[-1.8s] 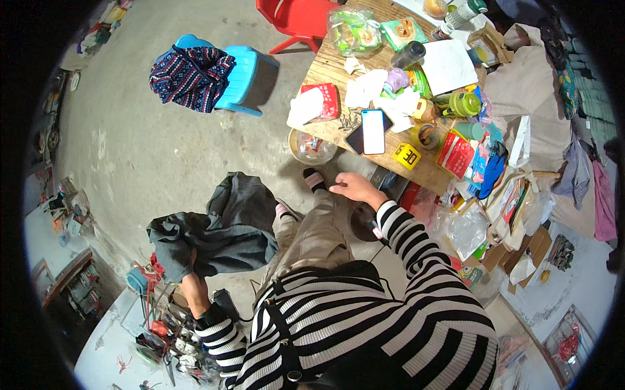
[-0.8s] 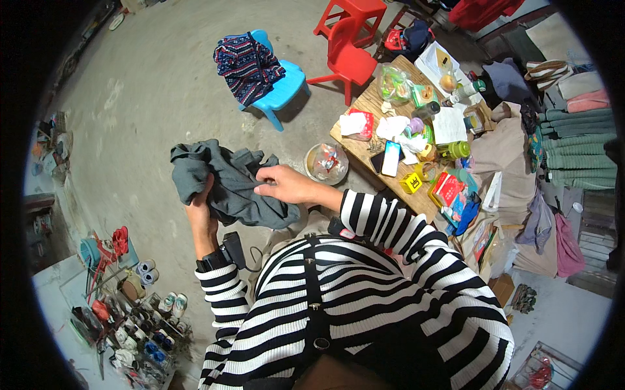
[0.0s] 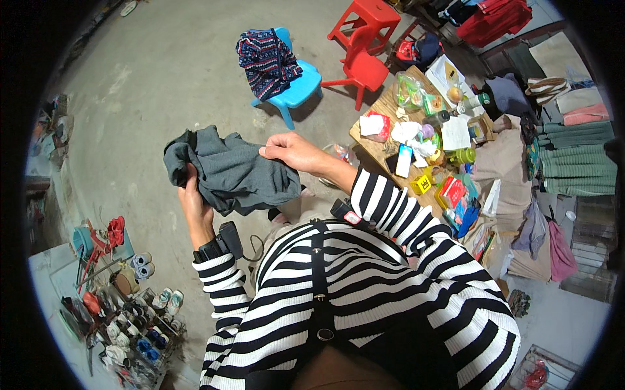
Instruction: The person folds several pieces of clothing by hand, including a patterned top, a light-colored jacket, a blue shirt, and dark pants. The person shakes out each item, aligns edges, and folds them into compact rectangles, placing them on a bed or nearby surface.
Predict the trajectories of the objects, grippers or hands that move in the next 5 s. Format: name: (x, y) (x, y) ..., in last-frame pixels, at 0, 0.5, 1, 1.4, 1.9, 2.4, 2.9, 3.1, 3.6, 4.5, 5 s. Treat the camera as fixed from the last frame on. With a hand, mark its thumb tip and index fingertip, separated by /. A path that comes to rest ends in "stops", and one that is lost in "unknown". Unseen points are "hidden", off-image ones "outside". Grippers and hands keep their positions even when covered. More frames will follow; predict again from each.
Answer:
dark gray shirt: (234, 174) (240, 142) (226, 122) (200, 109) (170, 144) (215, 128) (231, 90) (241, 95) (203, 118) (169, 156) (164, 84)
left hand: (189, 164)/(193, 157) (175, 162)/(189, 158) (110, 163)/(112, 148) (79, 219)/(81, 208) (71, 231)/(69, 219) (191, 258)/(192, 253) (217, 168)/(186, 158) (219, 150)/(189, 144) (100, 142)/(87, 118) (99, 173)/(87, 148) (102, 172)/(89, 138)
right hand: (259, 151)/(271, 160) (288, 87)/(284, 98) (333, 41)/(331, 48) outside/(314, 9) outside outside outside outside outside (242, 147)/(232, 139) outside

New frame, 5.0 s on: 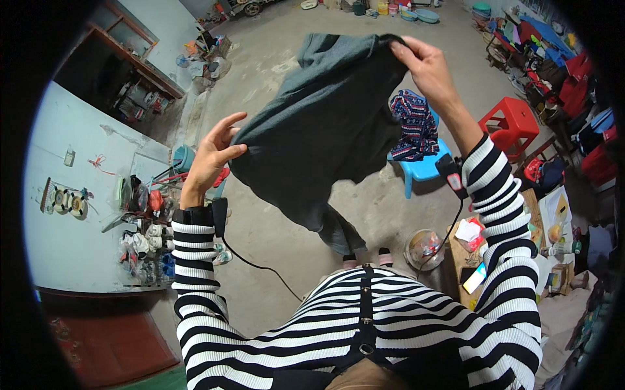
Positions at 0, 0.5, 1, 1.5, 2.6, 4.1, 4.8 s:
dark gray shirt: (317, 122) (361, 106) (353, 122) (381, 119) (298, 95) (283, 122) (334, 98)
left hand: (246, 146)/(247, 116) (338, 203)/(340, 179) (306, 147)/(308, 141) (349, 159)/(349, 160) (180, 81)/(189, 78) (185, 112)/(191, 96) (327, 112)/(331, 103)
right hand: (392, 45)/(384, 46) (378, 2)/outside outside outside outside outside outside

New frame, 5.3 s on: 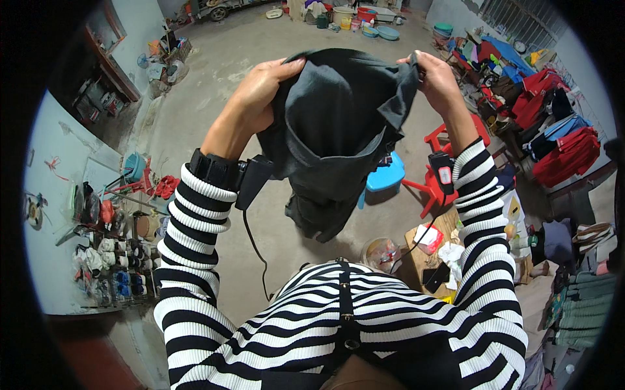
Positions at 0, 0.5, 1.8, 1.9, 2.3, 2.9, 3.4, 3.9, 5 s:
dark gray shirt: (334, 132) (347, 122) (336, 182) (335, 181) (336, 190) (318, 199) (302, 206) (320, 195) (319, 196)
left hand: (305, 60)/(317, 68) (336, 34)/(353, 43) (323, 195)/(315, 188) (301, 207)/(295, 203) (319, 203)/(316, 188) (271, 189)/(290, 182) (252, 183)/(275, 183) (279, 194)/(287, 212) (299, 171)/(315, 175)
right hand: (419, 52)/(409, 60) (324, 199)/(320, 193) (364, 146)/(349, 146) (379, 136)/(359, 136) (365, 138)/(348, 141) (386, 135)/(371, 151) (335, 187)/(333, 187) (363, 156)/(342, 155) (337, 189)/(341, 198)

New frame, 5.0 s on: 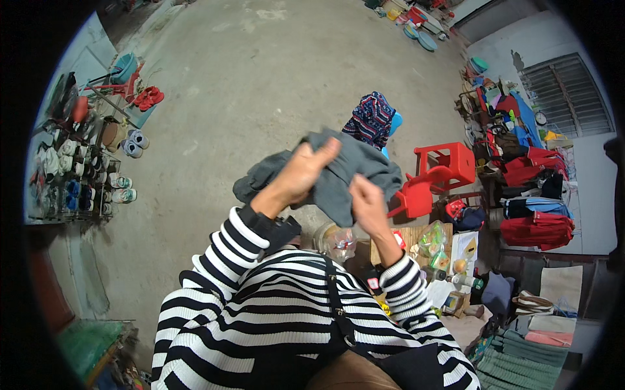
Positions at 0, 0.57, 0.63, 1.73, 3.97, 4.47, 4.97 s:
dark gray shirt: (340, 175) (342, 195) (343, 193) (350, 204) (298, 177) (275, 171) (321, 112)
left hand: (337, 143)/(347, 154) (403, 261)/(388, 259) (397, 246)/(385, 243) (386, 239)/(379, 238) (142, 137)/(146, 139) (149, 73)/(166, 70) (319, 15)/(336, 10)
right hand: (358, 175)/(356, 185) (368, 181)/(363, 180) (369, 181)/(363, 180) (387, 191)/(370, 174) (479, 210)/(468, 212) (495, 154)/(485, 148) (314, 165)/(318, 141)

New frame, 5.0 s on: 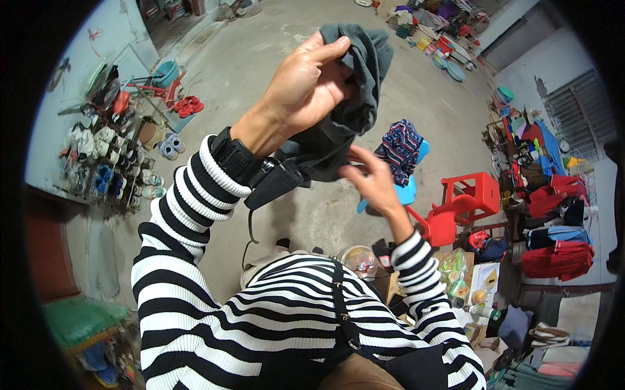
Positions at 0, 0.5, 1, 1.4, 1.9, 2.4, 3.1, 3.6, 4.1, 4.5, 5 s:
dark gray shirt: (347, 112) (362, 87) (350, 105) (383, 124) (386, 129) (414, 133) (390, 141) (388, 148) (374, 170) (398, 158) (398, 158)
left hand: (345, 38)/(357, 35) (347, 0)/(382, 7) (330, 9)/(364, 13) (318, 49)/(325, 45) (285, 22)/(289, 16) (375, 173)/(379, 157) (340, 125)/(333, 92) (329, 99)/(381, 98) (474, 121)/(474, 111) (390, 117)/(383, 115) (330, 176)/(338, 169)
right hand: (341, 169)/(345, 150) (330, 135)/(343, 128) (322, 177)/(326, 170) (464, 116)/(456, 97) (467, 94)/(450, 95) (483, 72)/(458, 71) (482, 88)/(458, 98) (463, 94)/(443, 109) (450, 135)/(438, 128) (521, 99)/(499, 91) (532, 77)/(498, 51)

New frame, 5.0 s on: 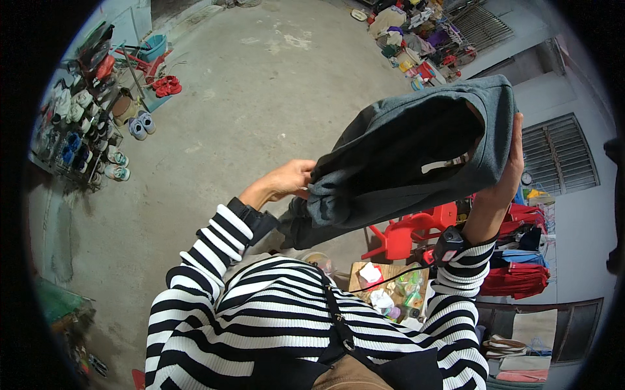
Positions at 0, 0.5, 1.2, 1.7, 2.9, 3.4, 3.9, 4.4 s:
dark gray shirt: (395, 171) (407, 182) (386, 162) (400, 159) (385, 106) (376, 118) (392, 138) (422, 191)
left hand: (319, 179)/(327, 173) (325, 178)/(330, 166) (286, 108)/(310, 113) (329, 186)/(338, 191) outside outside outside (450, 30)/(461, 33)
right hand: (523, 125)/(502, 100) (529, 141)/(511, 121) (528, 133)/(509, 107) (524, 127)/(503, 103) (530, 146)/(517, 133) (513, 151)/(502, 145) (543, 212)/(532, 193) (535, 302)/(529, 285)

